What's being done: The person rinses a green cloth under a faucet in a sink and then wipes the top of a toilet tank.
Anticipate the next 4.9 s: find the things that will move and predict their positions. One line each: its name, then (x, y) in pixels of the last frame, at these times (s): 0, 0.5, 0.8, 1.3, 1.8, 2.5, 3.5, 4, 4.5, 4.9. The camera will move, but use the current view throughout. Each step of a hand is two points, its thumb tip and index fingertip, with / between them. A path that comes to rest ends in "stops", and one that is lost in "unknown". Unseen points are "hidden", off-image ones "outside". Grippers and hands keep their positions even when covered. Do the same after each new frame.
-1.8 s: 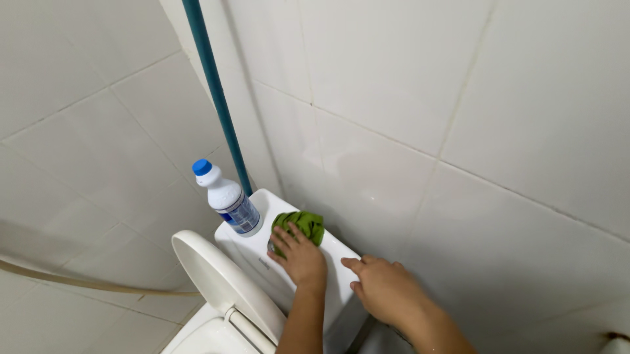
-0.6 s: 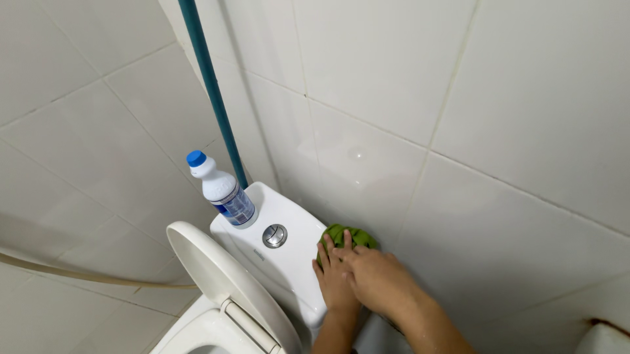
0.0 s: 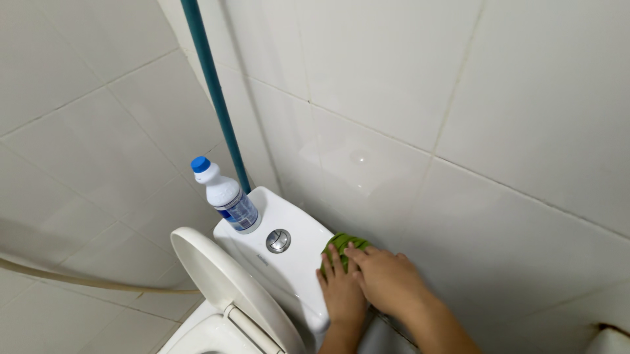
green cloth: (345, 250) (356, 288) (337, 264) (321, 247) (322, 244) (317, 246) (344, 260) (331, 291) (344, 249) (346, 235)
left hand: (357, 274)/(347, 246) (349, 275)/(350, 273) (337, 271)/(316, 250) (342, 262)/(325, 240) (344, 257)/(326, 235) (324, 261)/(310, 236) (368, 282)/(351, 250) (354, 318)/(333, 282) (367, 267)/(359, 243) (334, 240)/(334, 237)
right hand: (358, 275)/(350, 250) (355, 274)/(347, 250) (356, 270)/(349, 250) (356, 269)/(348, 249) (358, 273)/(350, 252) (357, 273)/(349, 249) (367, 263)/(358, 241) stops

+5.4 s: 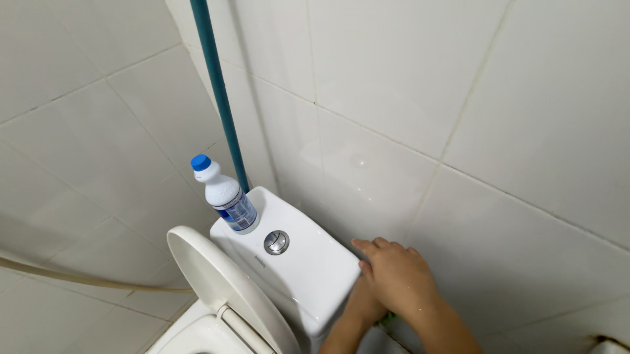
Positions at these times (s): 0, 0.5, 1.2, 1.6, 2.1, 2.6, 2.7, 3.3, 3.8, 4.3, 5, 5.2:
green cloth: (387, 318) (347, 258) (315, 241) (329, 278) (335, 287) (332, 260) (333, 283) (328, 287) (327, 282) (336, 270) (335, 262) (335, 282)
left hand: (388, 278)/(388, 269) (360, 288)/(363, 271) (339, 258)/(328, 236) (371, 298)/(342, 268) (376, 316)/(349, 282) (354, 278)/(341, 253) (358, 300)/(343, 269) (350, 304)/(335, 273) (351, 298)/(336, 269) (359, 290)/(344, 263) (359, 280)/(345, 254) (360, 302)/(346, 270)

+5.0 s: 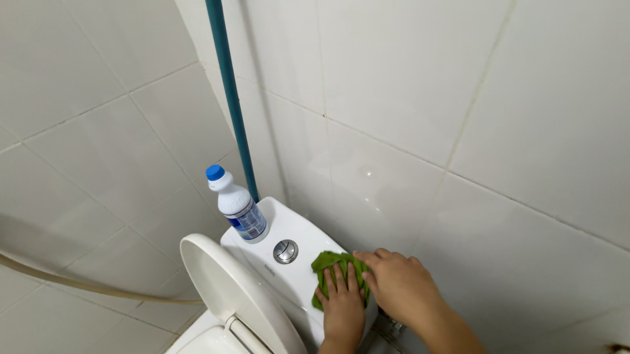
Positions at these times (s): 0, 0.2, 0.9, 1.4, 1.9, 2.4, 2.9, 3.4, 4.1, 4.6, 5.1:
green cloth: (340, 273) (339, 293) (338, 292) (337, 293) (335, 297) (339, 290) (317, 274) (325, 237) (302, 227) (319, 286) (338, 293)
left hand: (363, 292)/(349, 266) (363, 315)/(350, 281) (361, 311)/(347, 279) (360, 311)/(347, 279) (358, 318)/(345, 284) (359, 311)/(345, 280) (339, 284)/(321, 262) (340, 245)/(328, 225) (313, 234)/(304, 218) (343, 294)/(319, 276) (370, 304)/(340, 281)
right hand: (369, 274)/(359, 255) (368, 273)/(359, 255) (367, 272)/(358, 254) (367, 273)/(359, 255) (367, 274)/(359, 256) (368, 278)/(359, 256) (367, 277)/(358, 255) (365, 278)/(356, 255) (366, 276)/(357, 254) (366, 282)/(357, 257) (370, 260)/(364, 242)

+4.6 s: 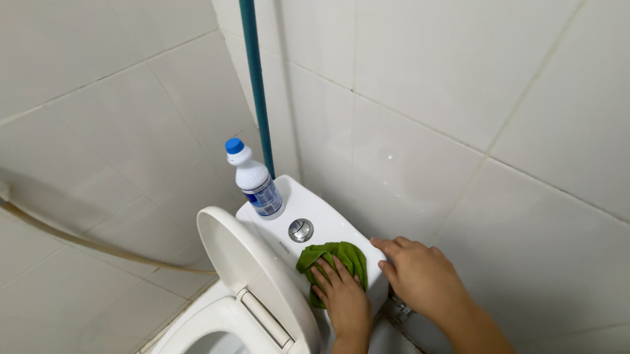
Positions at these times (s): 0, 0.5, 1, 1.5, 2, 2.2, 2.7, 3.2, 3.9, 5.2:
green cloth: (332, 266) (350, 274) (351, 228) (324, 208) (358, 256) (360, 276) (352, 242) (325, 204) (359, 263) (334, 220)
left hand: (355, 275)/(332, 256) (382, 286)/(353, 263) (375, 237)/(356, 219) (340, 211)/(327, 199) (379, 271)/(361, 251) (378, 295)/(365, 269) (366, 250)/(352, 233) (337, 210)/(324, 198) (376, 277)/(360, 257) (348, 231)/(336, 214)
right hand: (384, 264)/(375, 240) (389, 243)/(384, 225) (395, 225)/(392, 218) (393, 227)/(392, 218) (393, 231)/(391, 222) (393, 235)/(390, 226) (390, 237)/(387, 226) (389, 233)/(387, 222) (391, 239)/(387, 227) (387, 238)/(382, 223)

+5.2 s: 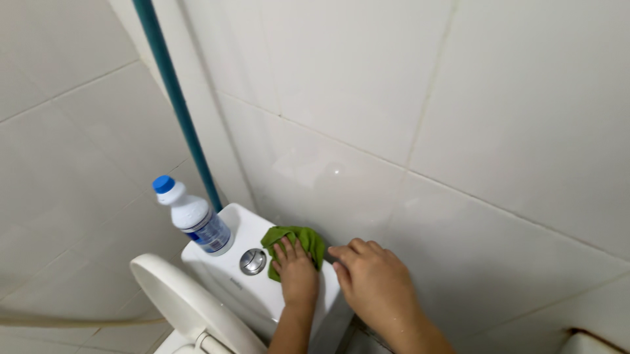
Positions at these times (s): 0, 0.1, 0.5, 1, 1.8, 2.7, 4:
green cloth: (293, 247) (297, 251) (313, 278) (319, 291) (299, 247) (309, 278) (341, 330)
left hand: (308, 256)/(295, 240) (311, 261)/(298, 245) (330, 289)/(314, 272) (342, 306)/(320, 284) (316, 256)/(302, 239) (329, 289)/(311, 272) (344, 339)/(337, 326)
right hand: (336, 266)/(331, 251) (336, 267)/(331, 253) (339, 270)/(332, 256) (339, 273)/(333, 257) (335, 268)/(330, 254) (334, 279)/(329, 263) (415, 351)/(397, 324)

